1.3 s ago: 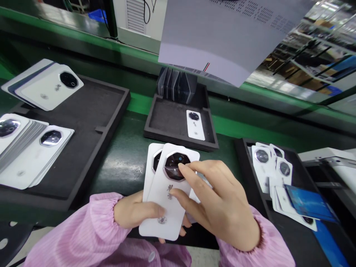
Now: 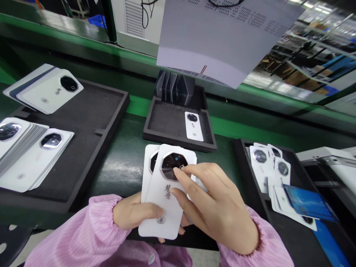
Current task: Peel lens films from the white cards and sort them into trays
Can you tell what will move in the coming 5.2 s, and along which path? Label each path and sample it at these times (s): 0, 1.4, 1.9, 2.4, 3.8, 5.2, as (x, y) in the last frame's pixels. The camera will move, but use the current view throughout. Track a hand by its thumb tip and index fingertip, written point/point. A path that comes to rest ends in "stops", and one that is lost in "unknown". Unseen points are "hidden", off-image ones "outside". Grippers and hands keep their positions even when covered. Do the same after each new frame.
white card with black lens: (168, 191) hidden hidden (143, 191) (141, 214) (157, 243)
white card with black lens: (149, 174) hidden hidden (125, 177) (121, 197) (125, 214)
yellow sticker sheet: hidden hidden (234, 117) (186, 200) (185, 220) outside

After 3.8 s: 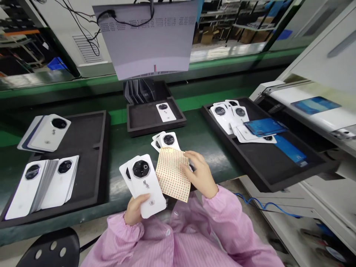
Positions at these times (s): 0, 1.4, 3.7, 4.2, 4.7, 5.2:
white card with black lens: (146, 185) (150, 182) hidden (125, 171) (131, 170) (138, 168)
white card with black lens: (128, 179) (124, 172) hidden (107, 166) (118, 166) (127, 164)
yellow sticker sheet: (174, 174) (187, 208) (167, 159) hidden hidden hidden
left hand: (152, 193)/(153, 180) (152, 196)/(155, 172) unknown
right hand: (182, 164)/(181, 155) (191, 177)/(184, 180) (186, 146)/(183, 154) unknown

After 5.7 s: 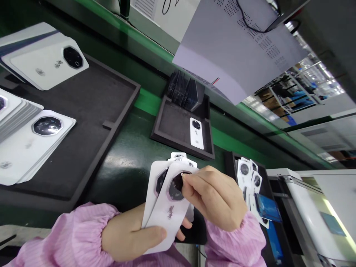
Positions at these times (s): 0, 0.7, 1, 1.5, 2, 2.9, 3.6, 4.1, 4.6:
white card with black lens: (169, 209) (170, 209) (170, 209) (170, 210) (171, 212) (171, 212) (166, 206) (169, 182) (196, 149)
white card with black lens: (154, 189) (155, 190) (156, 191) (156, 191) (156, 191) (157, 192) (155, 184) (165, 175) (167, 168)
left hand: (169, 229)/(186, 225) (170, 229)/(186, 226) (170, 233)/(187, 231) (170, 232)/(188, 230) (172, 235)/(189, 232) (172, 234)/(188, 232) (172, 234)/(187, 226) (188, 210)/(194, 197) (184, 180)/(175, 157)
right hand: (191, 183)/(182, 182) (191, 184)/(186, 180) (192, 186)/(185, 182) (191, 189)/(188, 184) (193, 186)/(190, 186) (192, 186)/(188, 185) (190, 191)/(179, 178) (186, 209)/(189, 190) (217, 165)/(217, 153)

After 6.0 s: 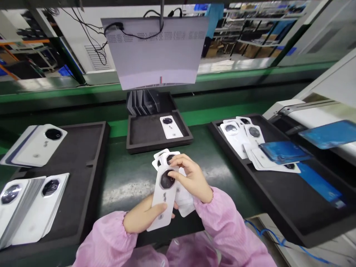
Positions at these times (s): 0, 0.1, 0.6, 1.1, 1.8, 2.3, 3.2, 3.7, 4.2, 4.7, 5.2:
white card with black lens: (164, 198) (164, 197) (161, 196) (160, 196) (175, 178) (171, 190) hidden hidden hidden hidden hidden
stack of white cards: (182, 189) (182, 189) (182, 189) (182, 189) (182, 189) (175, 198) (179, 199) (180, 194) (180, 201) (151, 194) (136, 217)
left hand: (168, 203)/(176, 205) (168, 203)/(176, 205) (167, 200)/(179, 206) (166, 201)/(176, 201) (165, 194)/(154, 177) (163, 203)/(159, 198) (149, 185)/(151, 189) (156, 184)/(159, 186) (166, 211)/(158, 191) (123, 233)/(117, 176) (120, 258)/(104, 219)
right hand: (169, 172)/(170, 168) (170, 173)/(172, 171) (169, 187)/(161, 188) (170, 198)/(161, 198) (177, 177)/(183, 160) (165, 185)/(165, 180) (187, 203)/(193, 185) (185, 199)/(192, 178) (185, 205)/(189, 199) (159, 205)/(161, 198) (143, 219)/(144, 217)

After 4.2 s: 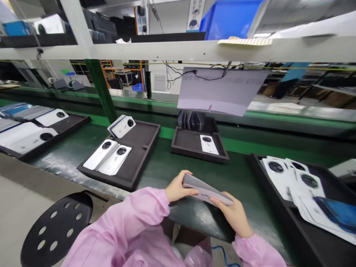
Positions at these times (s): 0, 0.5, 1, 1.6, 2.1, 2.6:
stack of white cards: (207, 191) (187, 172) (174, 180) (148, 139) (127, 126) (124, 125)
left hand: (195, 189)/(191, 176) (175, 174)/(170, 150) (166, 189)/(167, 162) (142, 144)/(145, 137) (128, 125)/(126, 123) (130, 131)/(130, 120)
right hand: (210, 196)/(214, 197) (192, 181)/(193, 179) (178, 185)/(178, 185) (185, 167)/(179, 168) (184, 172)/(184, 172) (187, 172)/(187, 172)

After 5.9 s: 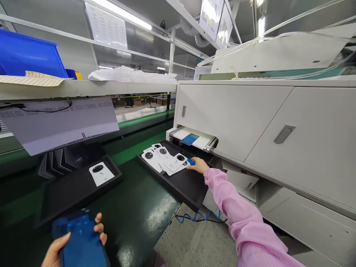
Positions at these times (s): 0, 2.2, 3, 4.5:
white card with black lens: (101, 174) (101, 174) (101, 174) (94, 169)
stack of blue cards: (81, 241) outside (64, 265) (86, 246)
left hand: (81, 229)/(94, 213) outside/(57, 249) (84, 263)/(39, 243) (82, 225)/(93, 221)
right hand: (185, 162)/(185, 159) (103, 256)/outside outside/(75, 235) (93, 177)/(96, 172)

